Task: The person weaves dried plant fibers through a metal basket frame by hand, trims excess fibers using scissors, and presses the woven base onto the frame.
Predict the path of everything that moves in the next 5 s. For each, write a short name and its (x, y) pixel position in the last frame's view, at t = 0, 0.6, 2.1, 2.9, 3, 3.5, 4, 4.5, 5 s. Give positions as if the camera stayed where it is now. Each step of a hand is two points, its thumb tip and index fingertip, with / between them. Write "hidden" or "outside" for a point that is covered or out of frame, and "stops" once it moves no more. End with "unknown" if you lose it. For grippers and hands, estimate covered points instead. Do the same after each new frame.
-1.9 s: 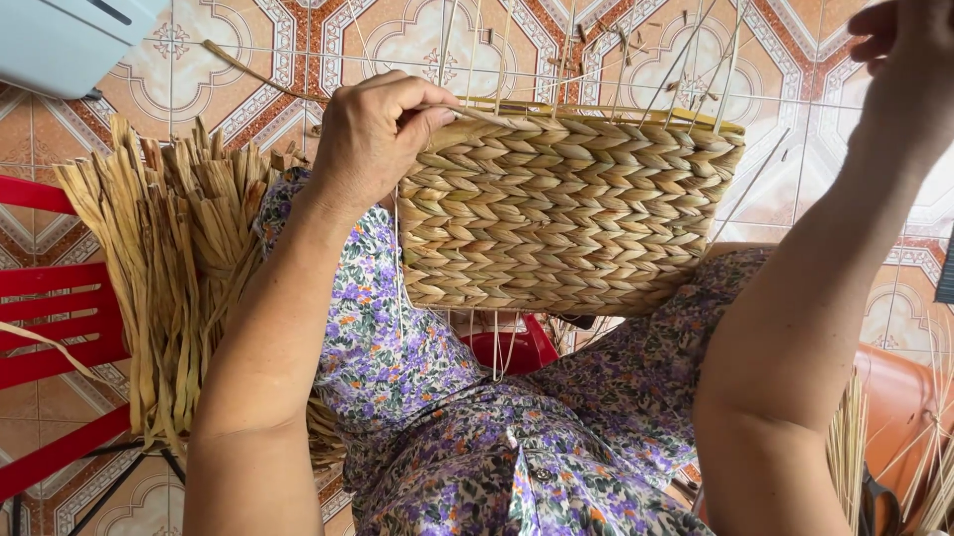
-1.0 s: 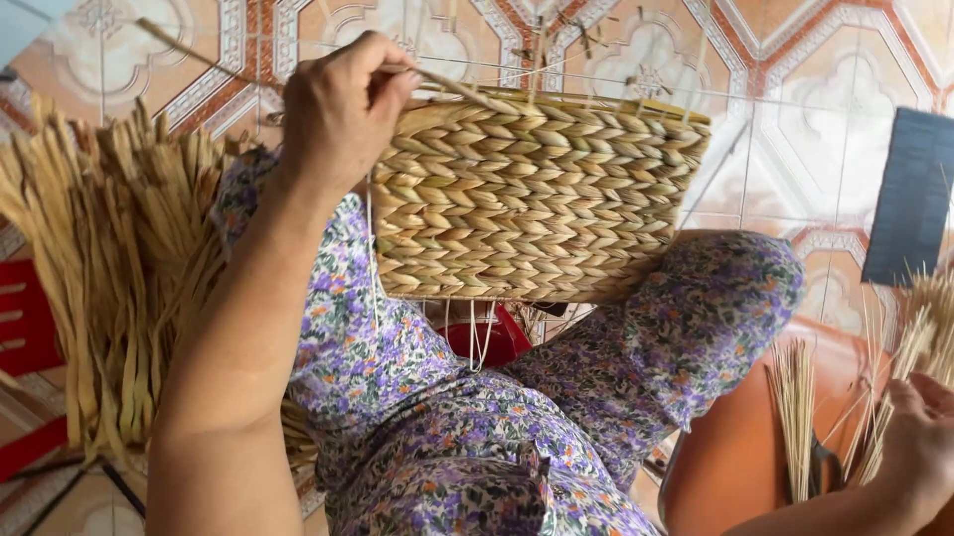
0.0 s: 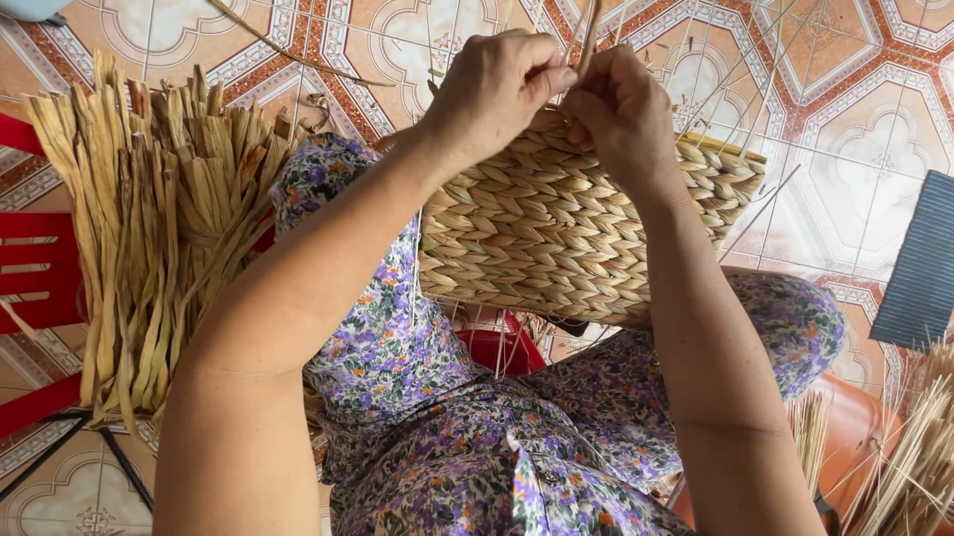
woven basket on a metal frame: (574, 223) (573, 218) (530, 186) (573, 214) (575, 218) (586, 224) (584, 226) (585, 223) (569, 223)
wide tan dried fiber strand: (590, 37) (514, 135) (473, 201) (473, 201) (473, 201) (473, 201) (457, 218) (403, 174) outside
long yellow-green dried fiber strand: hidden hidden hidden hidden (295, 178) (337, 144) (351, 129) hidden hidden
left hand: (567, 79)/(554, 87) (483, 121)/(456, 110) (157, 210)/(139, 204) (336, 51)/(352, 37) (499, 76)/(514, 69) (544, 120)/(536, 112) (523, 119)/(523, 111) (487, 95)/(484, 105) (528, 77)/(511, 86)
right hand: (575, 88)/(582, 90) (550, 90)/(560, 87) (622, 128)/(620, 132) (592, 105)/(591, 75) (571, 95)/(573, 63) (574, 136)/(579, 139) (564, 76)/(570, 86) (534, 104)/(532, 85) (529, 88)/(538, 83)

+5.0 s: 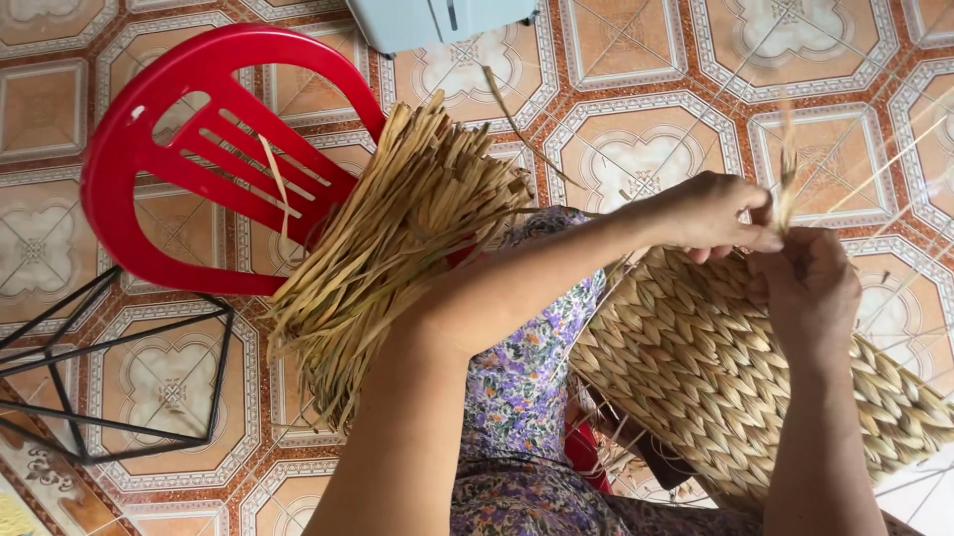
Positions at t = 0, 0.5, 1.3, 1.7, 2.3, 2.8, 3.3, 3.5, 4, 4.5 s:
woven basket on a metal frame: (738, 372) (743, 368) (754, 372) (751, 369) (753, 375) (755, 375) (761, 377) (744, 378) (752, 372) (756, 380)
wide tan dried fiber strand: (786, 171) (785, 177) (701, 253) (721, 254) hidden hidden hidden hidden hidden hidden
long yellow-green dried fiber strand: hidden hidden (720, 226) (595, 199) (705, 135) (756, 146) (724, 184) (741, 232) (687, 172) (624, 155)
left hand: (771, 239)/(747, 237) (763, 229)/(757, 236) (692, 225)/(689, 212) (698, 232)/(714, 214) (725, 231)/(709, 229) (764, 171)/(775, 201) (760, 210)/(805, 172) (775, 234)/(825, 202) (740, 183)/(749, 168) (688, 220)/(694, 204)
right hand: (767, 247)/(777, 247) (785, 243)/(790, 242) (762, 240)/(773, 240) (793, 239)/(786, 239) (750, 229)/(756, 233) (743, 225)/(747, 227) (729, 220)/(734, 220) (742, 222)/(736, 220) (738, 225)/(724, 230) (750, 224)/(753, 226)

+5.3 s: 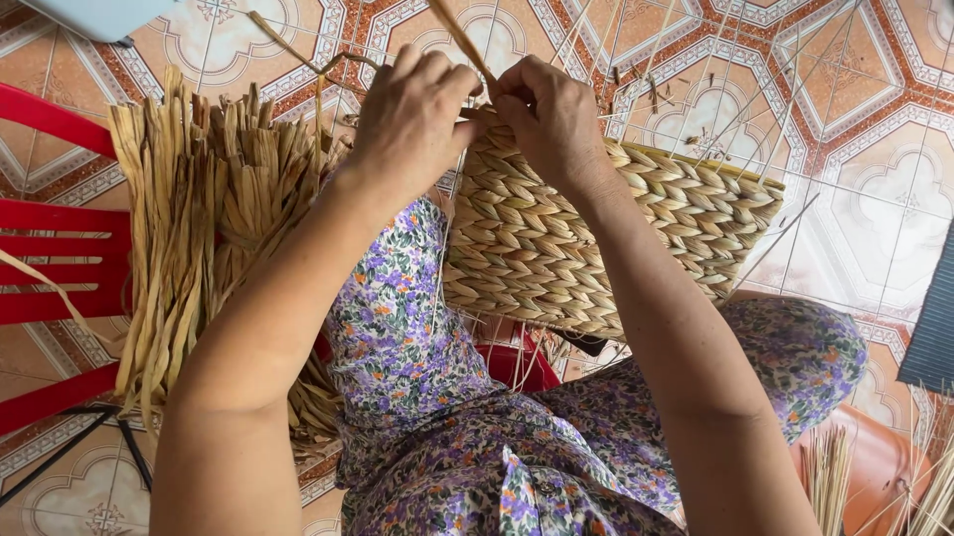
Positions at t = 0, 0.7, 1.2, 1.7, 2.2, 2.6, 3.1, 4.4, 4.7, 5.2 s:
woven basket on a metal frame: (604, 238) (604, 237) (603, 233) (596, 251) (601, 261) (597, 266) (588, 261) stops
wide tan dried fiber strand: (462, 42) (448, 41) (448, 88) (433, 117) (444, 237) (468, 152) (444, 184) (444, 207) (433, 182) (418, 156)
long yellow-green dried fiber strand: (350, 58) (336, 90) (262, 166) (245, 167) (252, 168) (267, 164) hidden (303, 148) (303, 148) (312, 153)
left hand: (475, 121)/(467, 91) (466, 109)/(456, 110) (466, 123)/(481, 126) (458, 156)/(472, 168) (470, 197)/(490, 186) (465, 196)/(480, 194) (442, 185)/(448, 185) (434, 184)/(443, 178) (411, 162)/(419, 167) (399, 147)/(406, 150)
right hand: (501, 96)/(504, 99) (507, 93)/(513, 84) (498, 114)/(504, 115) (496, 201)/(476, 162) (519, 218)/(509, 201) (556, 211)/(545, 196) (744, 207)/(768, 178) (742, 212)/(761, 190) stops

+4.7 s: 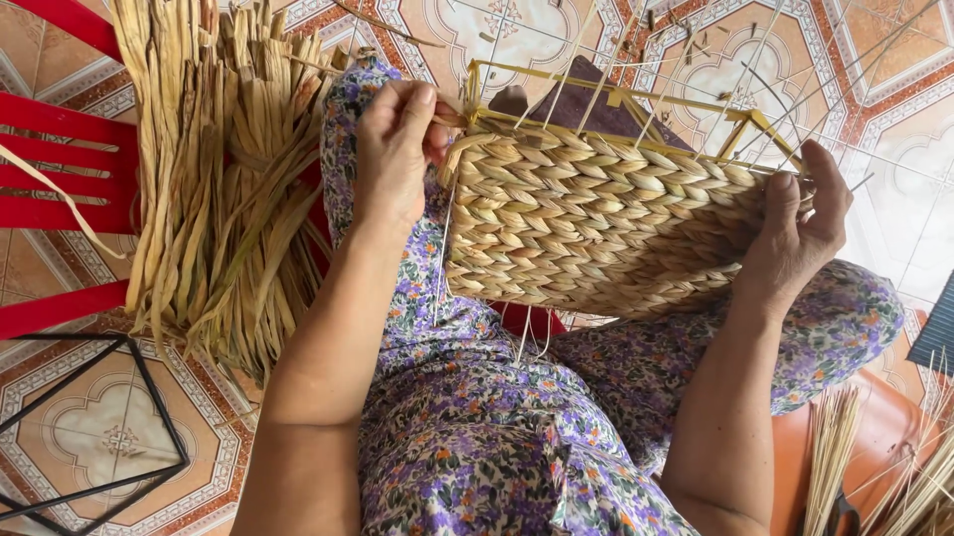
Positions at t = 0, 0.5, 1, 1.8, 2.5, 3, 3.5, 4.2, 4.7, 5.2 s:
wide tan dried fiber strand: (452, 116) (438, 84) (408, 82) (541, 120) (551, 139) (517, 81) (506, 90) (499, 120) (488, 126) (485, 144)
left hand: (430, 90)/(438, 98) (418, 72)/(425, 76) (341, 4)/(352, 17) (478, 161)/(457, 131) (501, 187)/(491, 183) (494, 131)/(496, 129) (494, 125)/(500, 131) (478, 129)/(497, 124) (472, 127)/(487, 122) (493, 124)/(484, 120)
right hand: (785, 171)/(813, 146) (781, 173)/(813, 146) (788, 171)/(820, 144) (577, 112)/(567, 101) (619, 207)/(599, 167) (522, 110)/(530, 97) (505, 106)/(508, 95) (499, 123)/(513, 106) (497, 124)/(505, 106) (513, 101)/(504, 102)

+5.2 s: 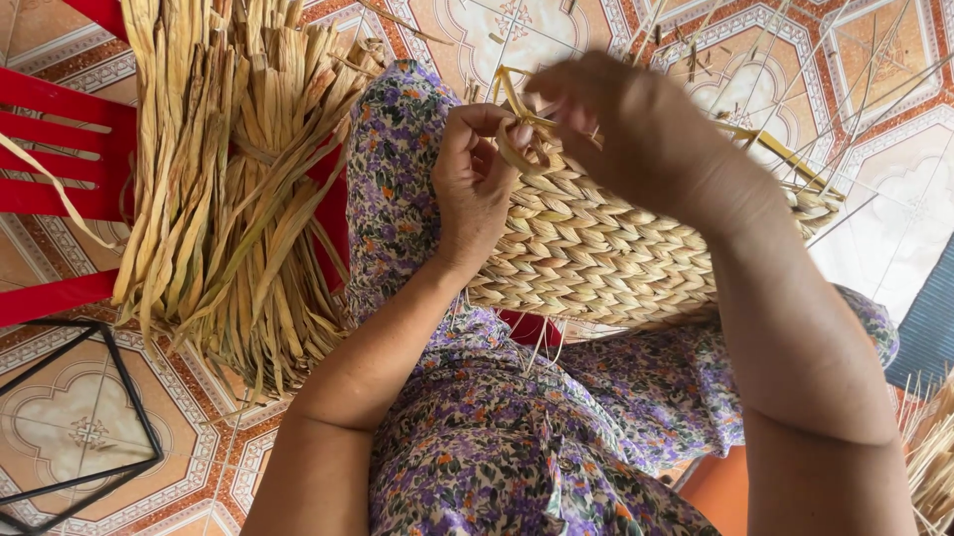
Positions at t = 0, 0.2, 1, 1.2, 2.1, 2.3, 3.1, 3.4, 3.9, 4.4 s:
wide tan dried fiber strand: (514, 153) (515, 177) (512, 187) (492, 181) (503, 161) (504, 146) (521, 162) (519, 158) (474, 158) (474, 158)
long yellow-green dried fiber strand: hidden hidden hidden hidden hidden hidden hidden hidden (433, 181) (448, 194)
left hand: (522, 134)/(513, 128) (531, 139)/(511, 134) (533, 138)/(512, 141) (519, 138)/(511, 136) (518, 142)/(506, 131) (510, 146)/(507, 130) (515, 179)/(493, 157) (503, 165)/(489, 159) (481, 117)/(479, 121) (500, 137)/(503, 144)
right hand: (550, 112)/(540, 113) (547, 97)/(547, 98) (544, 139)/(530, 137) (562, 121)/(558, 133) (540, 127)/(535, 135) (550, 128)/(548, 130) (576, 160)/(569, 155) (567, 154)/(561, 148) (563, 153)/(556, 153) (532, 127)/(518, 112)

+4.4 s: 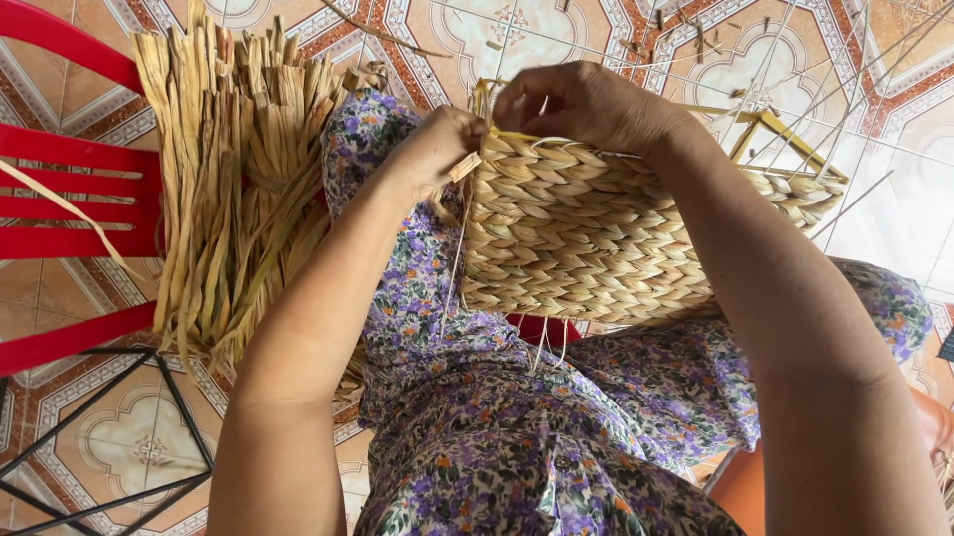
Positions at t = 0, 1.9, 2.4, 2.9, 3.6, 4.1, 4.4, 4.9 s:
long yellow-green dried fiber strand: (443, 205) hidden hidden hidden (567, 67) (573, 59) (541, 56) (366, 164)
left hand: (493, 144)/(496, 152) (509, 143)/(515, 150) (514, 137)/(517, 141) (521, 137)/(523, 135) (521, 152)/(499, 143) (526, 150)/(500, 149) (528, 144)/(500, 150) (265, 182)/(283, 209)

